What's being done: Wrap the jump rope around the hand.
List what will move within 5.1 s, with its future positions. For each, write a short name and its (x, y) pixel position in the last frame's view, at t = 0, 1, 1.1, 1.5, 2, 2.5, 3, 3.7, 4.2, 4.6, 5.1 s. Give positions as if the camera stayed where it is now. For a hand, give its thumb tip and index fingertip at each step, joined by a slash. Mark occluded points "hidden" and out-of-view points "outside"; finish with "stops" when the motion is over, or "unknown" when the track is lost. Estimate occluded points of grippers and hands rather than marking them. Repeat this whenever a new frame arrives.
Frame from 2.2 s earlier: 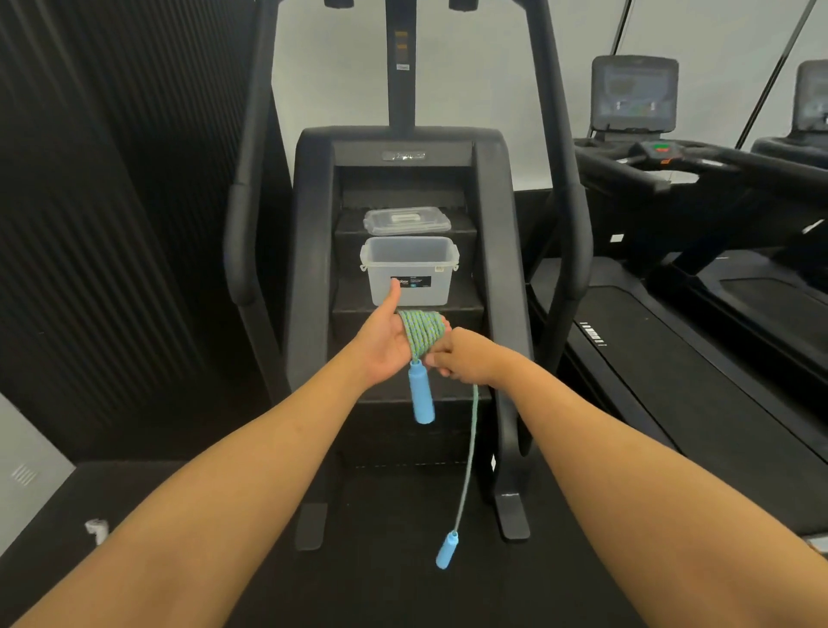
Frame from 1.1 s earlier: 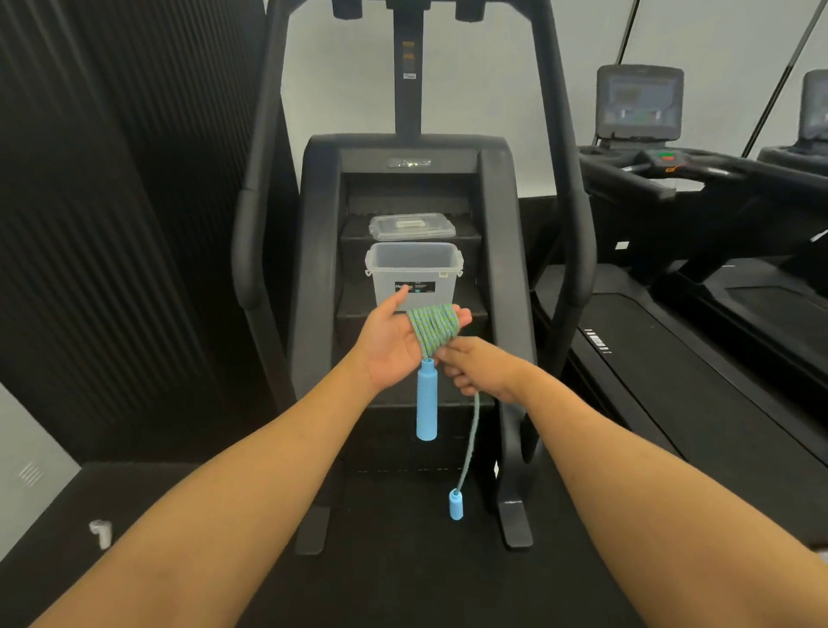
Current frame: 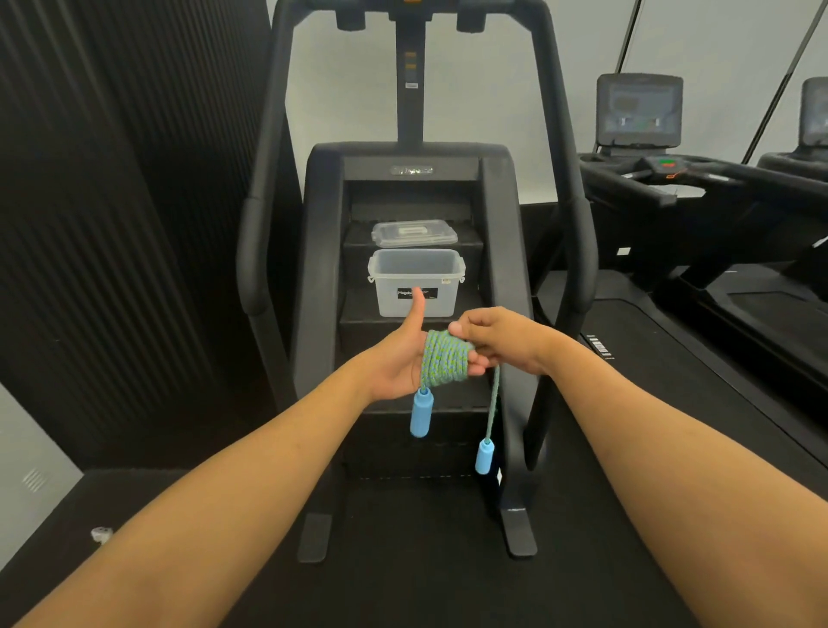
green jump rope with blue handles: (445, 359) (441, 387) (448, 392) (462, 347) (440, 351) (441, 376) (434, 400) (419, 375) (424, 377) (421, 382) (415, 386)
left hand: (424, 291)/(482, 350) (436, 320)/(463, 368) (442, 325)/(474, 391) (425, 277)/(505, 342) (431, 297)/(458, 339) (457, 316)/(470, 376) (454, 402)/(463, 404) (436, 355)/(441, 360) (445, 363)/(448, 368) (440, 366)/(443, 373) (431, 371)/(436, 377)
right hand: (448, 326)/(453, 347) (439, 348)/(450, 364) (444, 339)/(457, 355) (475, 347)/(471, 360) (443, 384)/(442, 396) (455, 370)/(450, 362) (448, 373)/(441, 362) (417, 360)/(410, 367) (417, 368)/(405, 371) (413, 378)/(408, 380) (409, 384)/(408, 384)

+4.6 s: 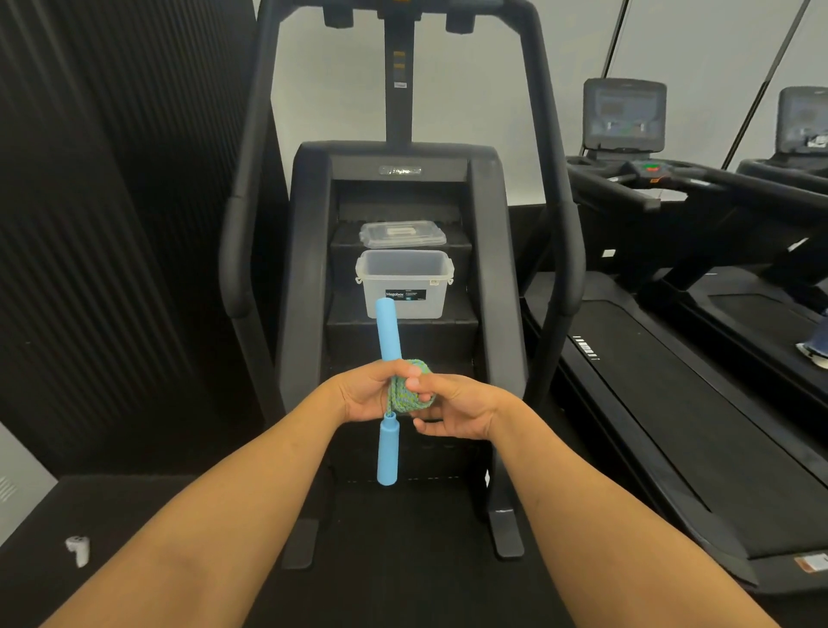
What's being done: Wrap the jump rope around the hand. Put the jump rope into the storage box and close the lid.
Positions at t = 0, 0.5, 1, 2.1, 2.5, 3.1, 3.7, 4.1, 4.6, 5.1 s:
green jump rope with blue handles: (409, 388) (402, 393) (402, 384) (432, 354) (429, 316) (413, 244) (413, 226) (407, 248) (406, 286) (407, 297)
left hand: (429, 373)/(431, 379) (419, 378)/(424, 383) (413, 377)/(418, 376) (431, 344)/(422, 349) (430, 315)/(428, 315) (414, 244)/(418, 245) (412, 231)/(410, 228) (406, 252)/(403, 252) (405, 291)/(403, 297) (406, 300)/(404, 305)
right hand: (400, 385)/(395, 386) (397, 391)/(396, 390) (397, 390)/(400, 384) (436, 354)/(437, 355) (433, 314)/(434, 312) (414, 238)/(411, 240) (412, 226)/(412, 234) (407, 248)/(411, 257) (406, 281)/(412, 295) (407, 295)/(411, 303)

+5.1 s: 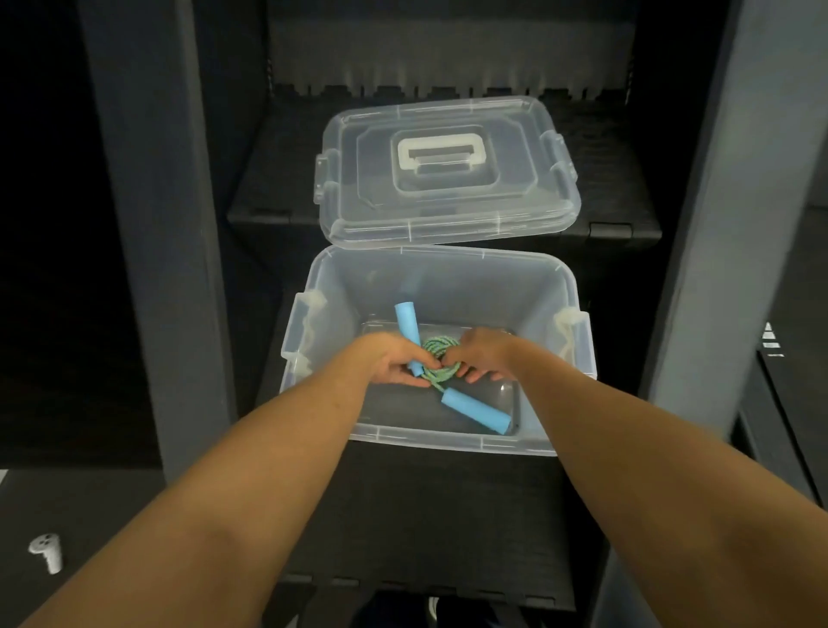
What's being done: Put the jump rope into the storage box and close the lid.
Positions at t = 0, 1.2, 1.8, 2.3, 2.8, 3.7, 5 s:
clear plastic lid with white handle: (446, 171) (446, 171) (446, 171) (449, 166) (452, 206) (431, 326) (436, 322)
left hand: (437, 373)/(431, 367) (387, 283)/(367, 299) (304, 240)/(321, 254) (340, 164)/(329, 156) (329, 199)/(324, 188) (291, 323)/(296, 317) (325, 293)/(299, 320)
right hand: (441, 360)/(450, 368) (492, 297)/(494, 293) (583, 192)/(586, 205) (532, 166)/(566, 158) (539, 184)/(552, 196) (530, 331)/(553, 319) (481, 330)/(484, 283)

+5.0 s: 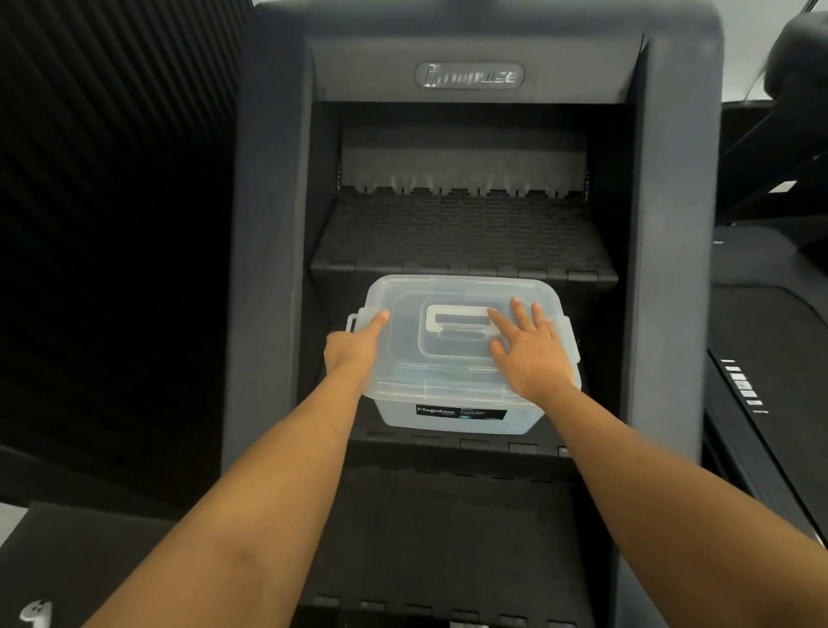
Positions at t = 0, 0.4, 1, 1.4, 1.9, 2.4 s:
left hand: (384, 311)/(358, 337) (380, 312)/(357, 330) (435, 321)/(417, 287) (437, 331)/(432, 297) (433, 325)/(433, 294) (432, 326)/(434, 294)
right hand: (495, 335)/(496, 305) (495, 334)/(496, 304) (549, 312)/(566, 294) (558, 318)/(594, 310) (546, 307)/(558, 339) (544, 309)/(575, 319)

